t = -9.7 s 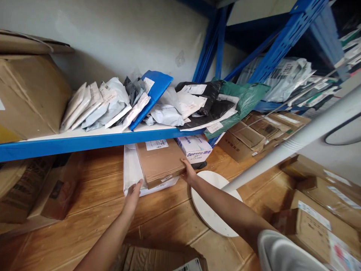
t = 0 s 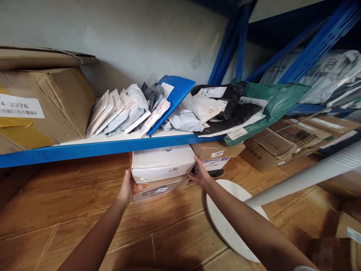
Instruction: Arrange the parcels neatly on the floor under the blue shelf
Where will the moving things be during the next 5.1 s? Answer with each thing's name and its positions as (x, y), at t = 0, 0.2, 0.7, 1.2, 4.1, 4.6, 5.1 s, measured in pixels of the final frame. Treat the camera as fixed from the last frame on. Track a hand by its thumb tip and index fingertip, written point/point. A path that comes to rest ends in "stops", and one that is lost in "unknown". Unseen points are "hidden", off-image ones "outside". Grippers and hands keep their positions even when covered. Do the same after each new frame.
brown box with black print and red circle: hidden hidden hidden hidden (83, 219) (74, 237) (104, 185)
right hand: (195, 158)/(193, 162) (192, 164)/(190, 164) (190, 182)/(189, 180) (187, 180)/(188, 173) (118, 202)/(112, 207) (105, 207)/(110, 197) (154, 224)/(153, 210)

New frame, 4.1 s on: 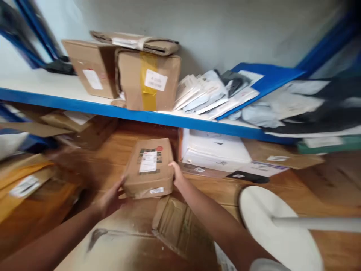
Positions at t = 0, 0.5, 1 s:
brown box with black print and red circle: (149, 168) (145, 176) (161, 151)
left hand: (128, 178)/(132, 179) (121, 187)/(132, 194) (140, 153)/(145, 154)
right hand: (171, 166)/(166, 168) (166, 165)/(166, 160) (200, 191)/(196, 183)

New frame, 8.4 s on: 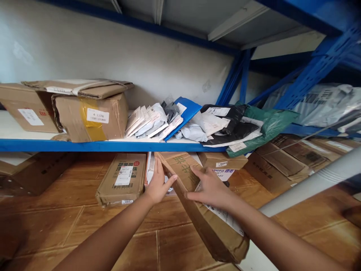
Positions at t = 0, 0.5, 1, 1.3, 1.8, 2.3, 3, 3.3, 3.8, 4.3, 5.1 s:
flat white box: (151, 167) (151, 167) (151, 167) (151, 167) (151, 167) (151, 167) (151, 167) (151, 167) (151, 167) (151, 167) (163, 165)
long brown box with green writing: (202, 203) (199, 197) (182, 174) (186, 179) (172, 163) (174, 166) (175, 160) (177, 158) (177, 157) (178, 157) (180, 160)
left hand: (176, 173)/(159, 159) (170, 171)/(165, 160) (164, 155)/(169, 153) (184, 242)/(166, 184) (166, 187)/(162, 159) (167, 186)/(165, 158) (167, 173)/(167, 159) (173, 170)/(166, 156) (172, 166)/(172, 160) (173, 167)/(156, 155) unknown
right hand: (187, 195)/(193, 166) outside/(220, 205) (189, 214)/(194, 177) (204, 212)/(205, 181) (176, 181)/(183, 169) (182, 190)/(184, 160) (181, 177)/(185, 161) (188, 169)/(189, 159) (184, 168)/(187, 162) (185, 167)/(187, 162) (200, 159)/(199, 158)

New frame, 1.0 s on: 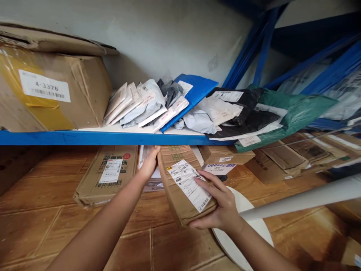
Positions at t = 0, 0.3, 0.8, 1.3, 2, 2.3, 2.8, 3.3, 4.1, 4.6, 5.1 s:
flat white box: (148, 160) (148, 160) (148, 160) (148, 160) (148, 160) (148, 160) (148, 160) (148, 160) (157, 160) (155, 162) (154, 162)
long brown box with green writing: (185, 183) (188, 185) (170, 162) (170, 164) (172, 157) (175, 154) (175, 153) (176, 153) (178, 157) stops
left hand: (159, 149)/(164, 147) (182, 258)/(161, 183) (161, 188)/(155, 153) (162, 186)/(159, 152) (162, 170)/(162, 153) (169, 166)/(161, 150) (168, 161)/(168, 153) (168, 163)/(149, 148) unknown
right hand: (191, 228)/(197, 180) (208, 224)/(208, 182) (172, 182)/(181, 166) (180, 189)/(181, 153) (179, 175)/(183, 155) (186, 165)/(187, 153) (181, 163)/(185, 155) (182, 163)/(185, 156) (200, 152)/(197, 151) unknown

